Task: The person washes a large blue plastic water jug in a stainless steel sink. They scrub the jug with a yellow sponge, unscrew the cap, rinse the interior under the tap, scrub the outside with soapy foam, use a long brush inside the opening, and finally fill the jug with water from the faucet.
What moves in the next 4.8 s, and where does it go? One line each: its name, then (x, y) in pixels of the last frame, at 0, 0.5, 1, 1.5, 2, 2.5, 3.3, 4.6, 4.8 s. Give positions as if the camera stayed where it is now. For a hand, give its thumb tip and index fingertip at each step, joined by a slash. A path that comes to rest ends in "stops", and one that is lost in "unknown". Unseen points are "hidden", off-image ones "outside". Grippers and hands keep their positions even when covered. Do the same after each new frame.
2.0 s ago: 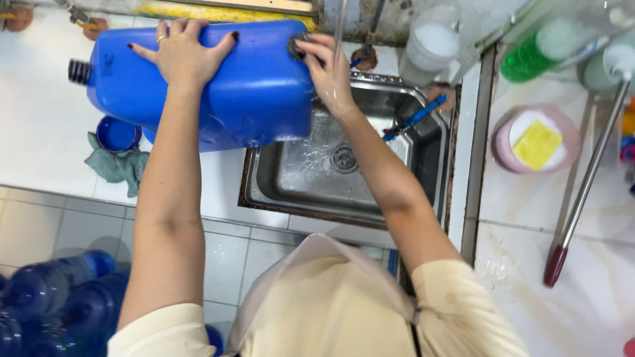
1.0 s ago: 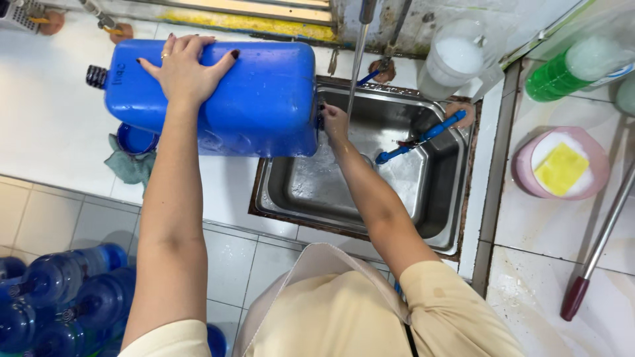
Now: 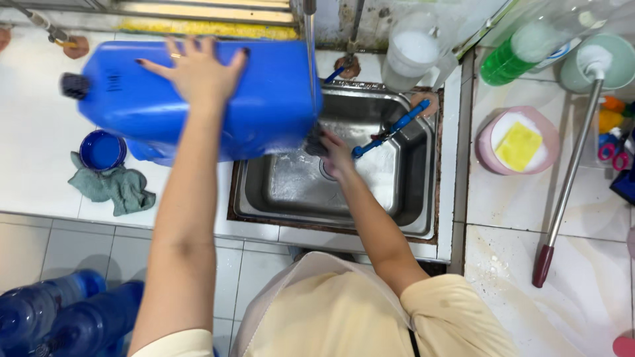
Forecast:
large blue plastic jug: (198, 99) (268, 101) (250, 107) (191, 115) (256, 145) (306, 133) (332, 157) (407, 118) (402, 114)
dark steel wool scourer: (316, 142) (457, 80) (457, 80) (457, 80) (457, 80) (457, 80) (457, 80) hidden hidden
blue tap lever: (334, 74) (334, 74) (334, 74) hidden hidden hidden (325, 72) stops
left hand: (240, 53)/(206, 34) (329, 86)/(323, 76) (161, 69)/(140, 29) (102, 86)/(105, 86) (209, 90)/(213, 76) (319, 115)/(329, 111) (364, 163)/(375, 157) (299, 135)/(308, 127) (292, 137)/(303, 129)
right hand: (320, 132)/(316, 124) (365, 95)/(374, 74) (326, 103)/(330, 77) (307, 70)/(310, 74) (280, 49)/(301, 63) (287, 84)/(297, 89) (319, 61)/(318, 54) (424, 145)/(402, 139) (419, 144)/(397, 138)

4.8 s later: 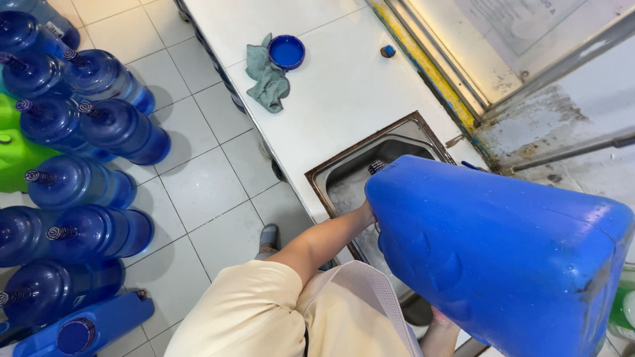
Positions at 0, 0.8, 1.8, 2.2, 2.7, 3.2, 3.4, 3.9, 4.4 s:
large blue plastic jug: (496, 253) (271, 19) outside outside outside outside stops
round blue jug cap: (286, 52) (286, 52) (286, 52) (286, 52) (286, 52) (286, 52) (286, 52) (286, 52) (315, 72)
grey-green cloth: (267, 79) (267, 79) (267, 79) (267, 79) (267, 79) (267, 79) (267, 79) (251, 58) outside
left hand: (404, 181)/(415, 184) outside outside outside outside outside outside outside (216, 5)/(222, 32)
right hand: (481, 285)/(466, 262) (251, 82)/(235, 85) outside outside outside outside (309, 71)/(318, 59) (280, 96)/(286, 88) (328, 114)/(331, 106)

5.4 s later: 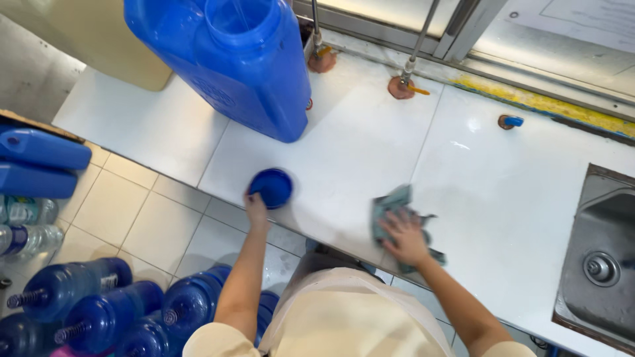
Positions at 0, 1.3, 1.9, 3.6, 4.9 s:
round blue jug cap: (270, 188) (237, 163) stops
grey-green cloth: (402, 226) (383, 240) outside hidden (321, 207)
left hand: (255, 187)/(250, 180) (328, 179)/(309, 165) (479, 221)/(483, 202) (567, 243)/(570, 218) outside
right hand: (382, 242)/(378, 219) (359, 250)/(357, 229) (566, 300)/(580, 297) unknown

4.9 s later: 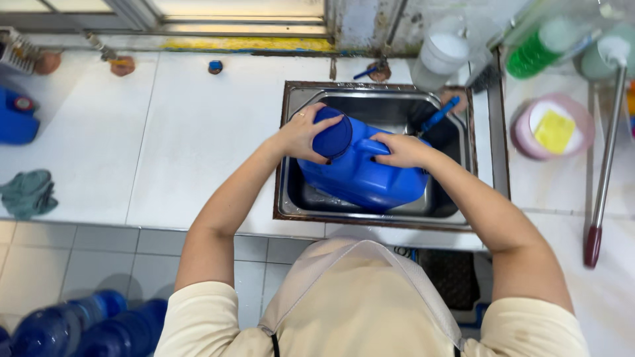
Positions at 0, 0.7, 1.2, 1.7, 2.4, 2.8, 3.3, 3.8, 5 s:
large blue plastic jug: (362, 167) (355, 137) (361, 135) (366, 138) (365, 143) (366, 144) (361, 141) (362, 136) (356, 145)
yellow sponge: (554, 131) (554, 131) (554, 131) (554, 131) (554, 131) (554, 131) (554, 131) (545, 132) (360, 92)
left hand: (326, 164)/(341, 113) (362, 103)/(319, 82) (372, 90)/(349, 63) (372, 88)/(348, 63) (370, 87)/(351, 70) (375, 107)/(371, 76) (369, 105)/(358, 73) (374, 132)/(374, 127) (349, 111)/(376, 103)
right hand: (375, 158)/(370, 140) (365, 148)/(358, 130) (356, 88)/(344, 64) (358, 59)/(357, 56) (331, 82)/(329, 79) (350, 61)/(347, 57) (513, 103)/(524, 92) (524, 107)/(545, 95) (355, 109)/(343, 90)

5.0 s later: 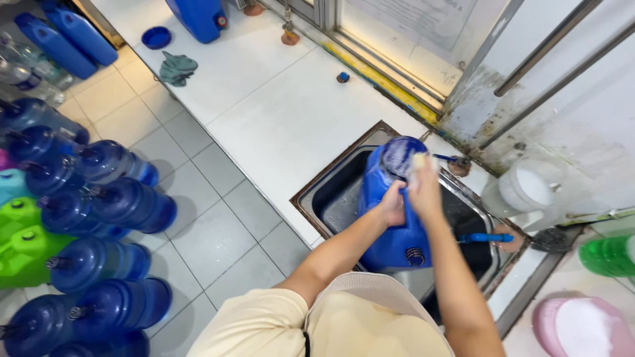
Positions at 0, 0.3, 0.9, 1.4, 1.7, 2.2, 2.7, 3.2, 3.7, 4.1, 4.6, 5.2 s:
large blue plastic jug: (395, 208) (400, 211) (398, 202) (388, 200) (373, 190) (367, 202) (363, 195) (356, 213) (359, 226) (357, 224) (366, 203) (359, 185)
yellow sponge: (421, 162) (416, 208) (429, 243) (396, 208) (373, 186) (421, 185) (418, 163) (405, 192) (449, 290) (418, 269) (407, 211) (383, 206)
left hand: (410, 178)/(437, 190) (416, 181)/(446, 195) (414, 178)/(428, 192) (395, 189)/(384, 175) (358, 158)/(353, 143) (344, 165)/(336, 156) (334, 168)/(338, 159) (340, 170)/(338, 159) (332, 175)/(329, 161) (331, 175)/(328, 162) (361, 175)/(368, 173) (367, 160)/(365, 153)
right hand: (413, 178)/(416, 157) (414, 218)/(409, 206) (406, 244)/(415, 242) (376, 209)/(368, 198) (362, 210)/(359, 187) (415, 178)/(426, 175) (418, 174)/(419, 160) (411, 201)/(409, 195) (461, 288)/(449, 277) (416, 252)/(405, 262) (403, 214)/(407, 203) (378, 202)/(388, 193)

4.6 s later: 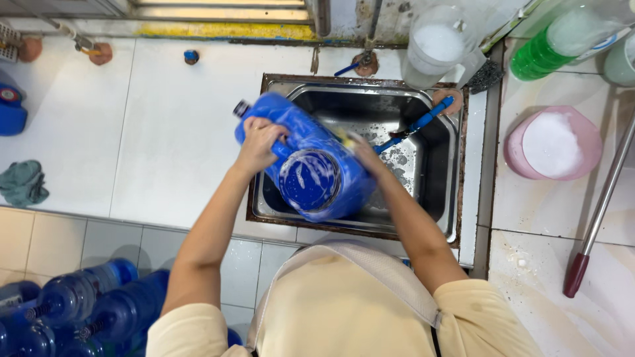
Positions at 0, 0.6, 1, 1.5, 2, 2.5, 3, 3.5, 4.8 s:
large blue plastic jug: (308, 161) (288, 147) (263, 158) (298, 169) (321, 156) (347, 144) stops
yellow sponge: (346, 139) (324, 153) (355, 118) (375, 156) (403, 132) (545, 129) stops
blue tap lever: (346, 69) (346, 69) (346, 69) (346, 69) (346, 69) (346, 69) (354, 56) hidden hidden
left hand: (282, 143)/(286, 136) (276, 123)/(269, 117) (207, 162)/(212, 138) (276, 149)/(276, 135) (331, 153)/(343, 141) (341, 118)/(348, 78) (355, 83)/(348, 51) (355, 91)/(346, 60) (308, 71)/(333, 79)
right hand: (346, 143)/(342, 128) (317, 152)/(318, 135) (354, 112)/(345, 98) (375, 143)/(370, 133) (412, 115)/(413, 113) (434, 88)/(427, 69) (337, 77)/(324, 51) (326, 48)/(324, 44) (299, 102)/(286, 96)

